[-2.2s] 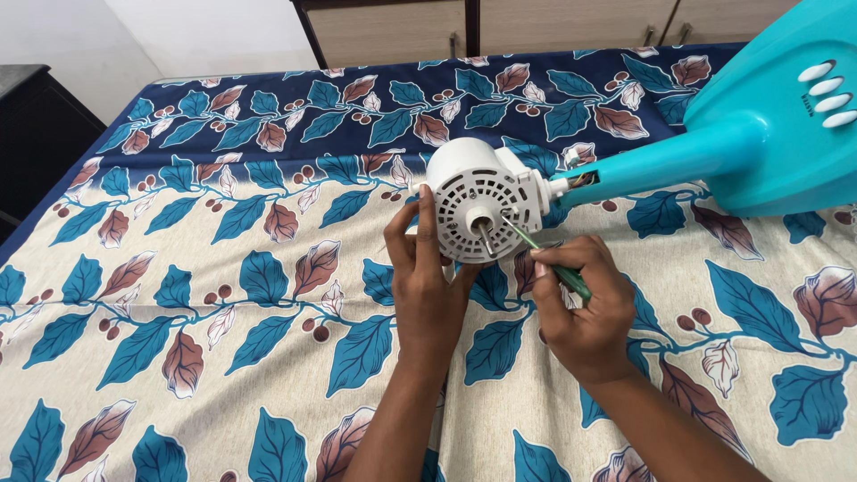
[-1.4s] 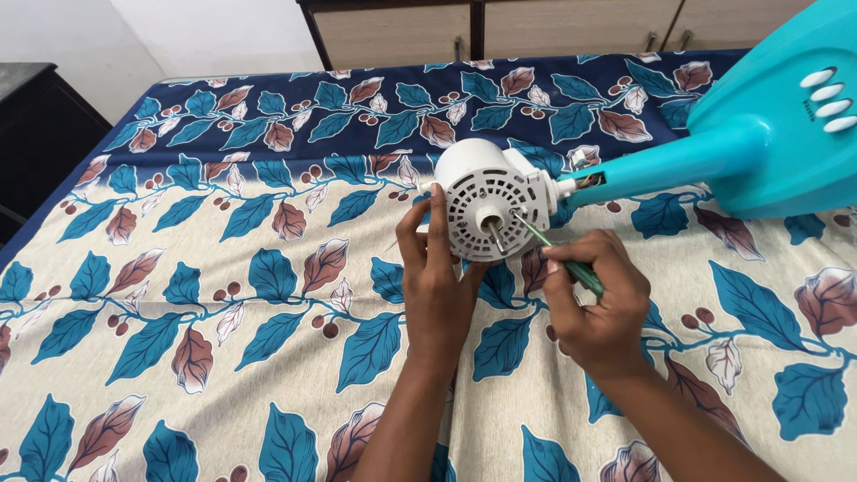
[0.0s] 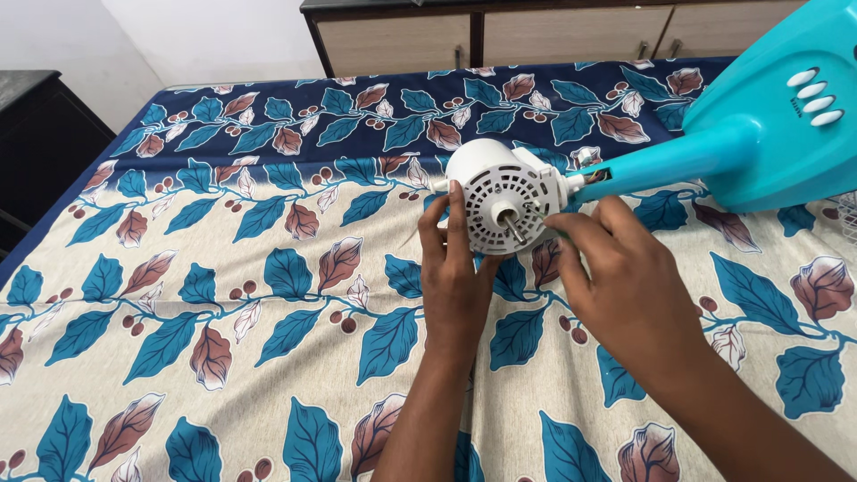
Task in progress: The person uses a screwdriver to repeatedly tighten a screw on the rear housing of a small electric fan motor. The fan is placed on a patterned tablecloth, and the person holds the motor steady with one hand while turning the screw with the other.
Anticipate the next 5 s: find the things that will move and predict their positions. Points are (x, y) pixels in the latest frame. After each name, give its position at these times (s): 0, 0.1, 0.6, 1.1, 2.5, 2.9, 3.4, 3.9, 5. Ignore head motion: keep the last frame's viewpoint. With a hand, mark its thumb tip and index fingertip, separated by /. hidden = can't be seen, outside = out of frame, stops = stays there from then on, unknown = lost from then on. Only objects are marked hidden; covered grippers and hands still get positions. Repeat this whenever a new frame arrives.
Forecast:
right hand: (561, 247)/(554, 222) (551, 248)/(565, 215) (562, 250)/(556, 226) (569, 240)/(560, 217) (566, 227)/(566, 208) (573, 249)/(559, 222) (567, 243)/(560, 222) (563, 249)/(556, 225) (570, 244)/(563, 224)

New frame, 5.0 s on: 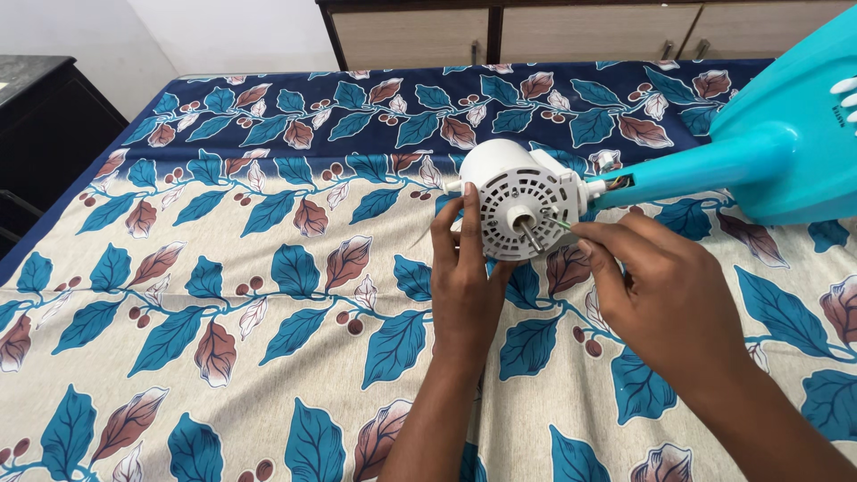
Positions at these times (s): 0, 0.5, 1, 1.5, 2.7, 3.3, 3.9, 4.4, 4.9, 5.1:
green-handled screwdriver: (569, 228) (571, 225) (572, 230) (572, 229) (584, 246) (593, 243) (600, 240) stops
right hand: (589, 254)/(582, 232) (592, 254)/(583, 230) (582, 251)/(580, 229) (584, 250)/(580, 228) (582, 265)/(574, 227) (572, 254)/(578, 238) (587, 255)/(582, 227) (588, 255)/(584, 233) (577, 246)/(582, 239) (584, 250)/(582, 231)

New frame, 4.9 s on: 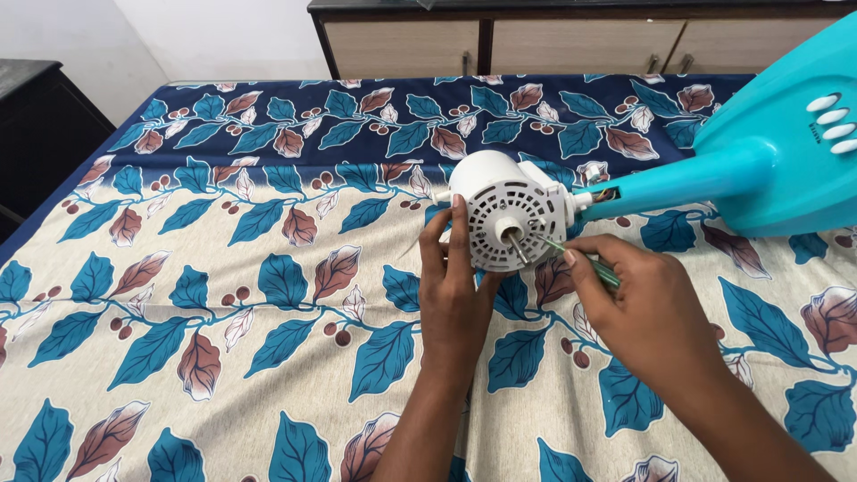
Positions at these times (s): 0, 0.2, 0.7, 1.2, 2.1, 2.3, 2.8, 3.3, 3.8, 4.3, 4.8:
green-handled screwdriver: (584, 260) (586, 258) (576, 241) (537, 228) (538, 226) (538, 230) (542, 233) (574, 239) (589, 249) (579, 251) (581, 267)
right hand: (564, 261)/(569, 253) (570, 265)/(569, 246) (574, 254)/(573, 229) (529, 243)/(539, 220) (534, 240)/(543, 222) (533, 240)/(538, 221) (534, 242)/(539, 221) (532, 243)/(553, 224) (557, 288)/(584, 242) (585, 271)/(584, 237) (584, 292)/(584, 277)

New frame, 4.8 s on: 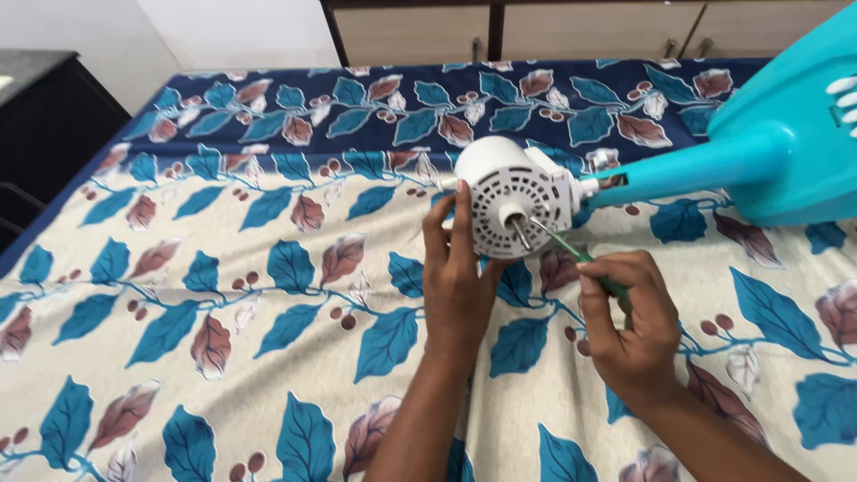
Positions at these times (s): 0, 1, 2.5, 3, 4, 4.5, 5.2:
right hand: (587, 284)/(587, 269) (575, 285)/(570, 252) (576, 281)/(571, 260) (577, 283)/(574, 260) (576, 280)/(581, 249) stops

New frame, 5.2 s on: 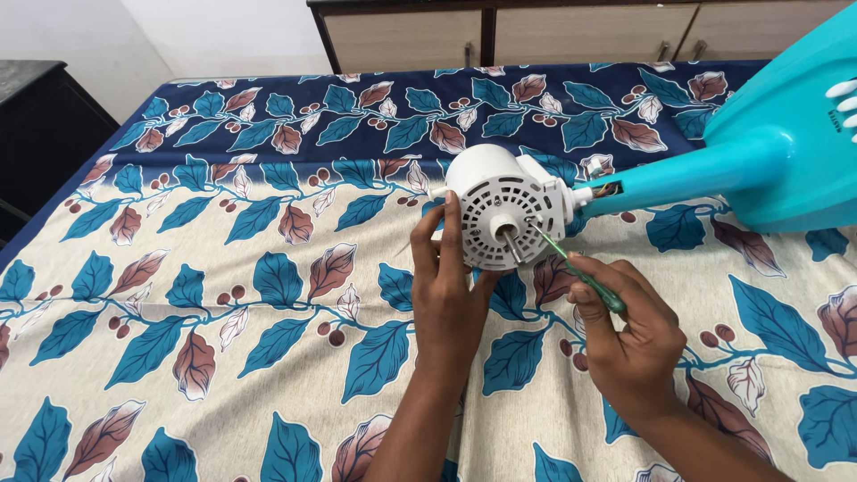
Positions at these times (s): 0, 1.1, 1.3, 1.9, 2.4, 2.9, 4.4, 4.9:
green-handled screwdriver: (580, 270) (572, 257) (569, 253) (560, 242) (568, 245) (566, 253) (554, 242) (552, 242)
right hand: (572, 288)/(574, 258) (574, 282)/(564, 245) (578, 280)/(568, 242) (580, 282)/(569, 236) (579, 271)/(579, 234) (566, 279)/(566, 235) (578, 276)/(563, 241) (574, 276)/(562, 240)

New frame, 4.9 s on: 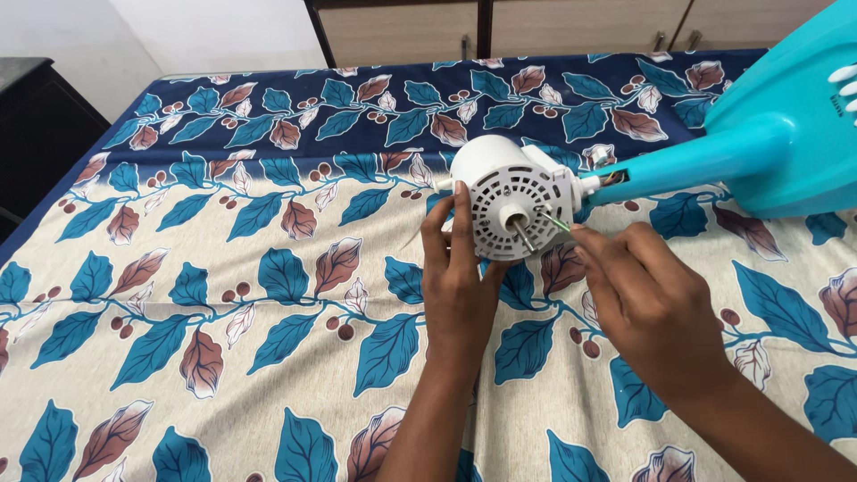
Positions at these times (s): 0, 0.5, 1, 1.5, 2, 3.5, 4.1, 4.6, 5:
green-handled screwdriver: (566, 229) (578, 237) (566, 229) (571, 229) (570, 229) (570, 221) (556, 220) (564, 217) (594, 233)
right hand: (588, 262)/(577, 227) (584, 260)/(583, 226) (586, 258)/(578, 226) (588, 255)/(584, 224) (590, 255)/(584, 227) (575, 232)/(584, 219) (577, 240)/(567, 216) (582, 233)/(574, 212) (578, 244)/(574, 221)

